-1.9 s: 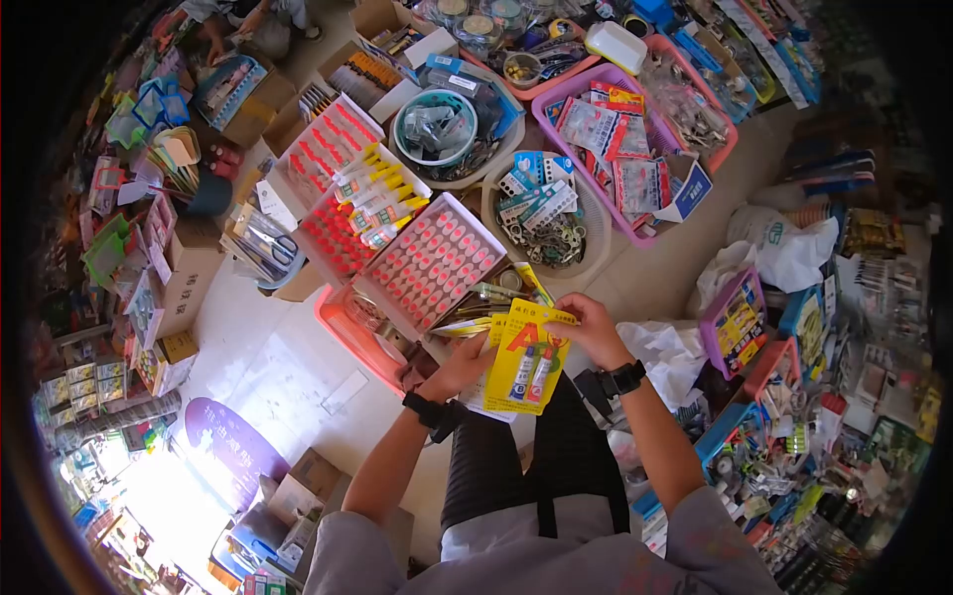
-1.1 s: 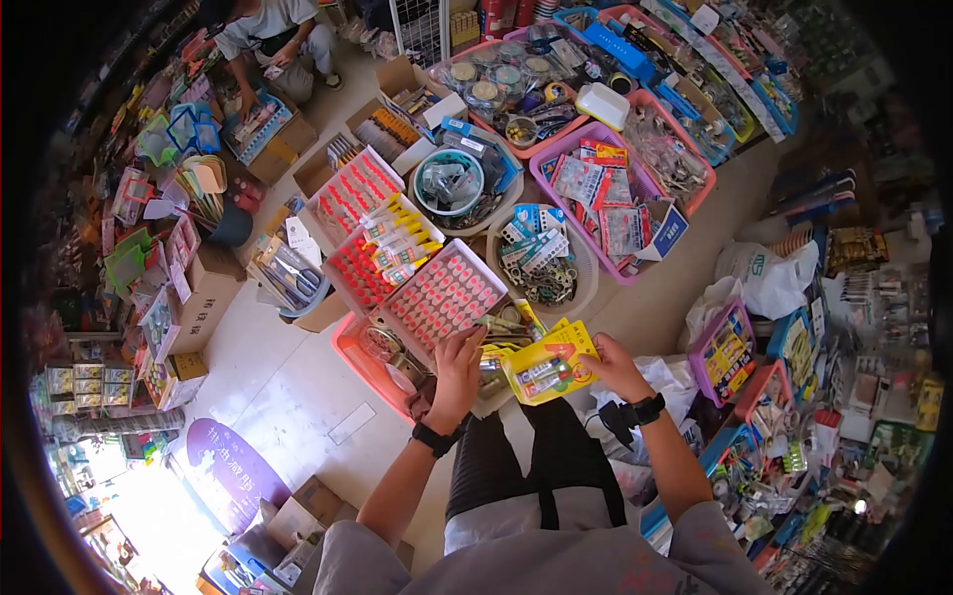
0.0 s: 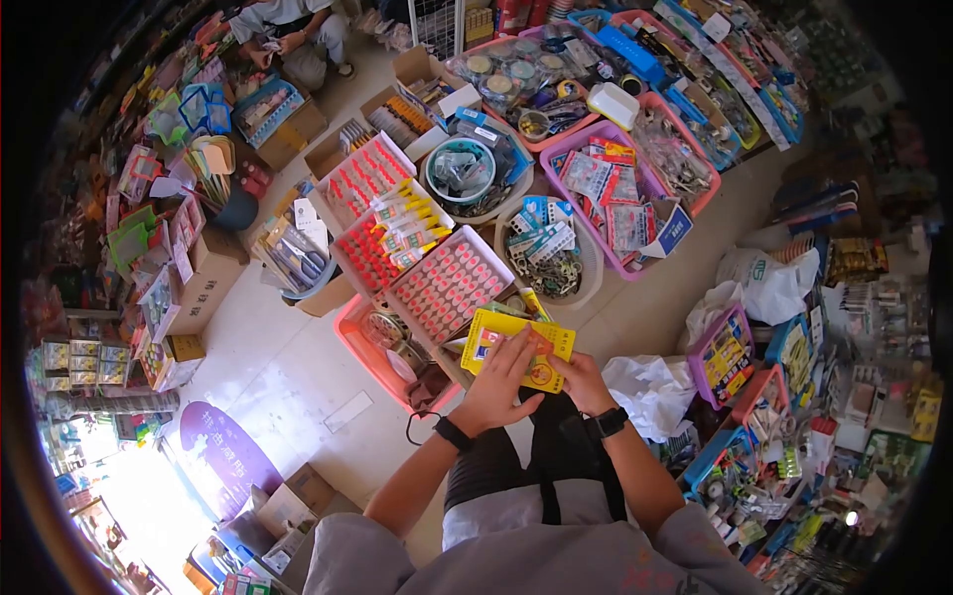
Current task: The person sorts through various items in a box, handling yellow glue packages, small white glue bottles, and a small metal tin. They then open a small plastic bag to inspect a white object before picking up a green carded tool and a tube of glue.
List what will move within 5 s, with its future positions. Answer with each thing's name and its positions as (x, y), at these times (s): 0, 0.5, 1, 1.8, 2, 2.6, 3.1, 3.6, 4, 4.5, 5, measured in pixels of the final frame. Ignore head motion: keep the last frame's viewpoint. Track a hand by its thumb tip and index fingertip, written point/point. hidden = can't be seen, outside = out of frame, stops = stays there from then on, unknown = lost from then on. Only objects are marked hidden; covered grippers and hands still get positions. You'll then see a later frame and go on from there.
stack of yellow glue packs: (517, 350) (514, 373) (486, 407) (502, 409) (507, 403) (512, 379) (502, 372) (473, 329) (446, 293) (443, 285) (443, 285)
left hand: (539, 392)/(535, 340) (472, 374)/(475, 348) (459, 409)/(447, 395) (485, 412)/(472, 398) (495, 413)/(476, 390) (498, 385)/(480, 368) (493, 377)/(472, 362) (460, 335)/(444, 322) (439, 301)/(415, 292) (469, 346)/(461, 322) (481, 361)/(487, 343)
right hand: (552, 357)/(542, 357) (546, 369)/(538, 364) (501, 393)/(506, 369) (514, 410)/(514, 381) (521, 403)/(520, 378) (524, 385)/(527, 364) (512, 371)/(524, 351) (490, 323)/(502, 307) (464, 288)/(471, 276) (511, 343)/(512, 324) (513, 361)/(507, 353)

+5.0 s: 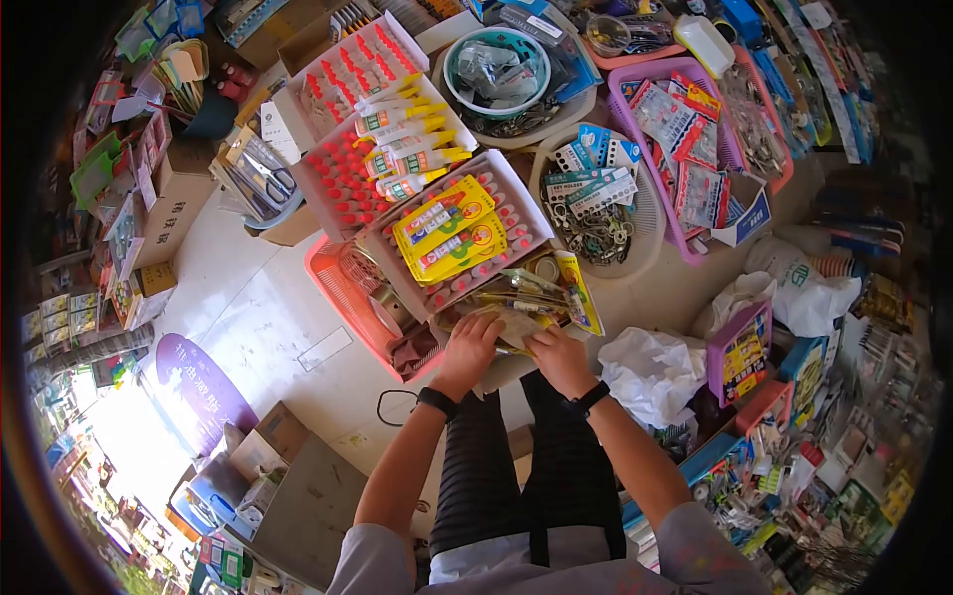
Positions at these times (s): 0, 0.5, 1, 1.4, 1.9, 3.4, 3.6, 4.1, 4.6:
bundle of yellow glue packs: (514, 327) (536, 333) (637, 219) (613, 227) (624, 222) stops
bunch of yellow glue packs: hidden hidden (533, 297) (540, 304) (524, 305) (575, 294) (601, 269) (605, 176) (589, 163)
left hand: (491, 349)/(503, 326) (510, 365)/(521, 326) (495, 324)/(484, 284) (510, 324)/(517, 305) (503, 330)/(508, 319) (536, 321)/(535, 315) (545, 314)/(539, 302) (512, 337)/(506, 318) (500, 356)/(497, 331)
right hand: (534, 354)/(528, 342) (559, 356)/(550, 345) (655, 248)/(652, 245) (630, 269)/(638, 263) (530, 328)/(532, 283) (562, 314)/(566, 285) (588, 288)/(590, 268) (613, 245)/(637, 227) (574, 311)/(588, 293)

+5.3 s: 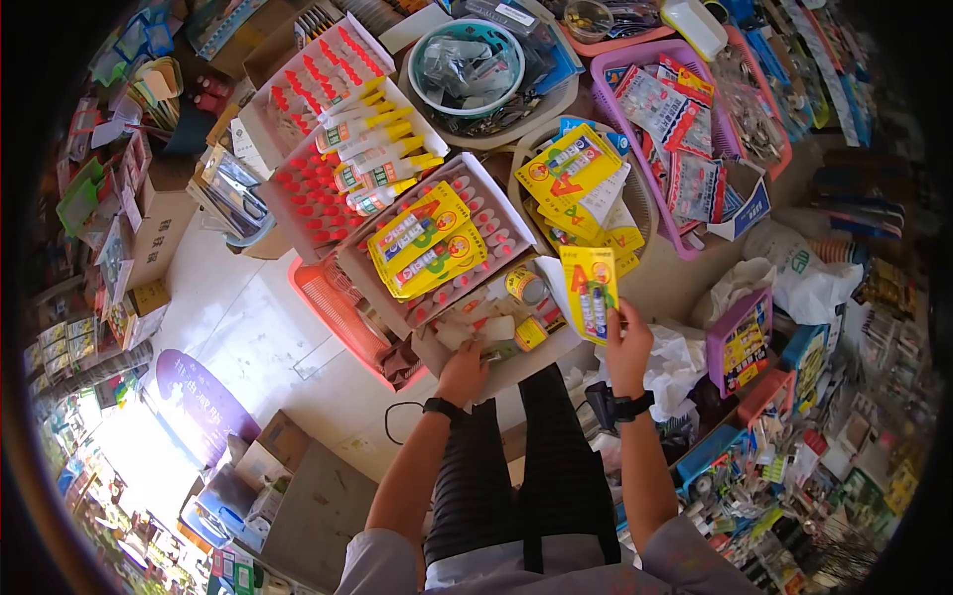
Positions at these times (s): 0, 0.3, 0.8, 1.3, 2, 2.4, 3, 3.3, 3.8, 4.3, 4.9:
single yellow glue pack: (591, 293) (628, 202) (604, 181) stops
small yellow metal tin: (526, 286) (526, 286) (520, 283) (593, 269) (646, 253) hidden hidden hidden hidden hidden hidden
small yellow metal tin: (530, 335) (530, 335) (530, 335) (530, 335) (530, 335) (530, 335) (530, 335) (530, 335) (574, 295) (628, 242) (637, 199)
brown cardboard piece: hidden hidden hidden (526, 300) (508, 303) (528, 312) (662, 226) (654, 211) stops
left hand: (485, 364)/(481, 341) (486, 364)/(482, 341) (504, 333)/(492, 314) (502, 306)/(492, 304) (488, 317)/(480, 313) (503, 330)/(499, 331) (525, 323)/(517, 315) (489, 346)/(479, 329) (500, 345)/(485, 314) (498, 333)/(492, 321) (498, 313)/(502, 312)
right hand: (610, 310)/(615, 300) (655, 231)/(658, 221) (519, 308)/(532, 280) (589, 288)/(609, 262) (640, 267)/(662, 253) (651, 226)/(672, 221) (658, 244)/(658, 238) (641, 266)/(658, 245) (521, 334)/(517, 328) (618, 251)/(641, 228) (637, 234)/(658, 205)

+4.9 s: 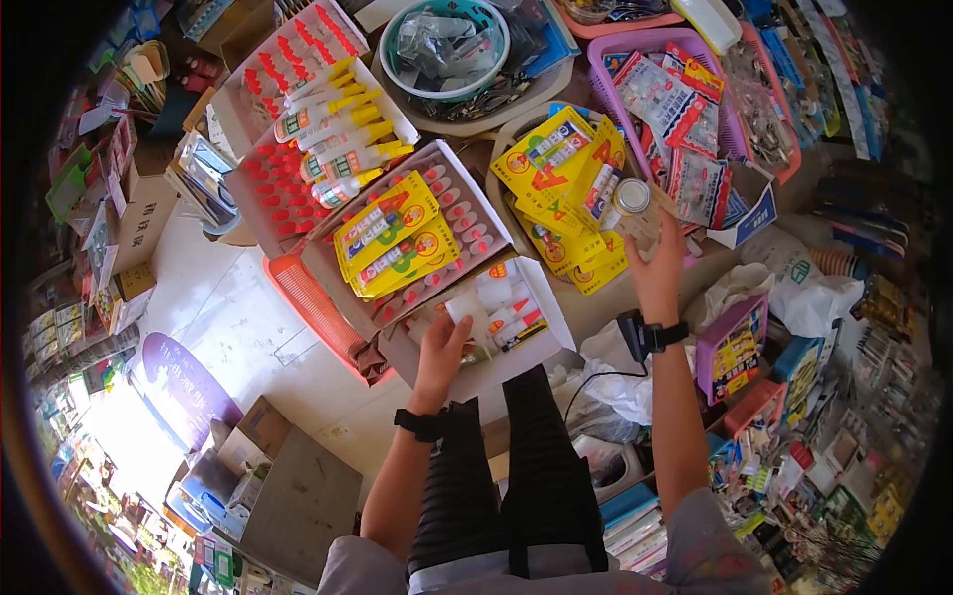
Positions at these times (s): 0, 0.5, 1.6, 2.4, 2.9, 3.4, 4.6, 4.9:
small white glue bottle: (466, 312) (512, 366) (400, 398) (434, 440) (433, 455) (428, 452) (434, 453) (423, 469)
left hand: (467, 319)/(473, 317) (509, 363)/(522, 367) (403, 403)/(411, 392) (437, 444)/(438, 431) (435, 459)/(438, 446) (431, 453)/(432, 442) (441, 455)/(438, 443) (433, 474)/(427, 460)
right hand: (628, 239)/(654, 208) (536, 373)/(517, 351) (422, 356)/(408, 346) (464, 304)/(450, 288) (472, 304)/(465, 296) (458, 302)/(452, 292) (451, 323)/(455, 323) (433, 439)/(427, 430)

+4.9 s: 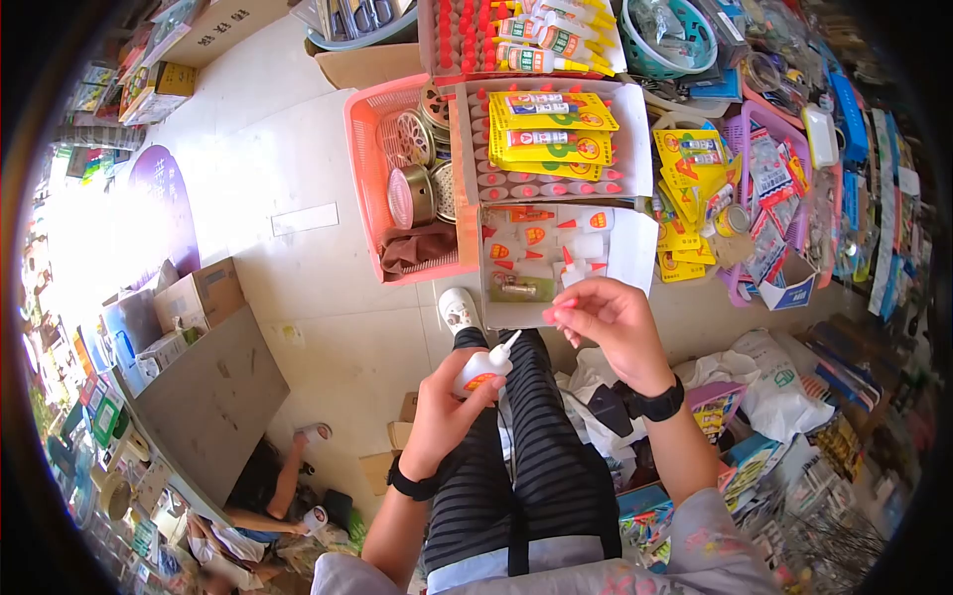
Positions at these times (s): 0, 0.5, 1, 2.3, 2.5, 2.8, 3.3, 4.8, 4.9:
small white glue bottle: (482, 370) (499, 548) hidden outside outside (598, 487) hidden hidden hidden
red glue bottle cap: (561, 306) (593, 547) hidden outside outside (645, 487) hidden hidden hidden
small green packet: (521, 289) (521, 289) (521, 289) (521, 289) (521, 289) (521, 289) (521, 289) (602, 258) (595, 242)
left hand: (498, 380)/(491, 362) (523, 572)/(510, 529) unknown
right hand: (564, 317)/(558, 304) (598, 556)/(585, 542) unknown

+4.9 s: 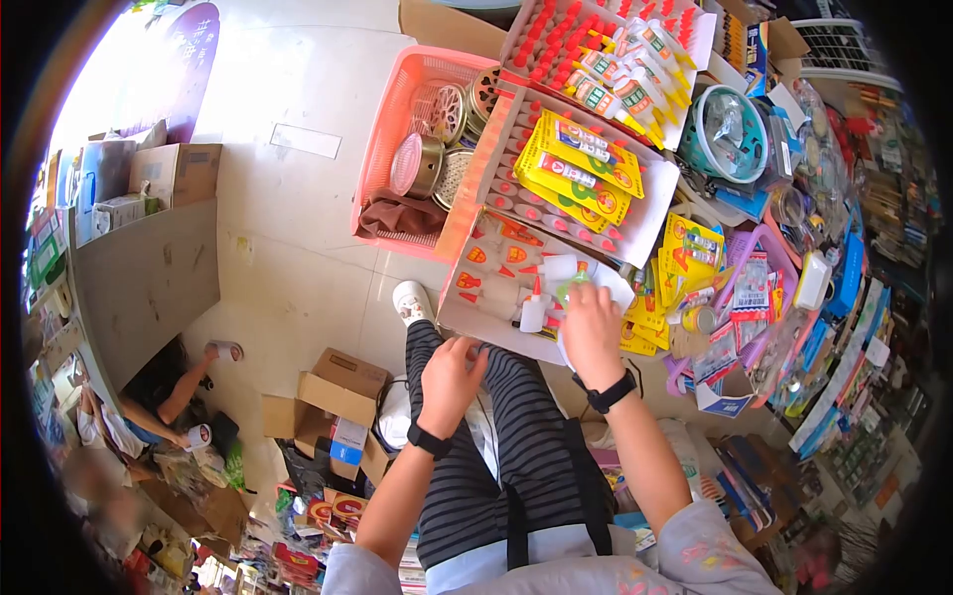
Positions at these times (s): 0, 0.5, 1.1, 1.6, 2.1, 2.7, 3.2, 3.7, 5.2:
small green packet: (575, 289) (572, 308) stops
small white glue bottle: hidden hidden hidden (477, 282) (484, 295) (442, 343) (433, 339) (426, 330) (483, 351)
left hand: (484, 355)/(476, 342) (455, 343)/(446, 320) (457, 340)/(451, 320) (457, 335)/(453, 317) (464, 339)/(463, 308) (456, 344)/(452, 323) (445, 342)/(438, 319) (430, 332)/(422, 317) (488, 351)/(489, 336)
right hand: (571, 309)/(573, 296) (482, 293)/(474, 276) (497, 278)/(503, 259) (481, 297)/(490, 287) (491, 306)/(502, 305) (478, 297)/(479, 274) (473, 292)/(472, 288) (480, 295)/(474, 286) (515, 312)/(507, 298)

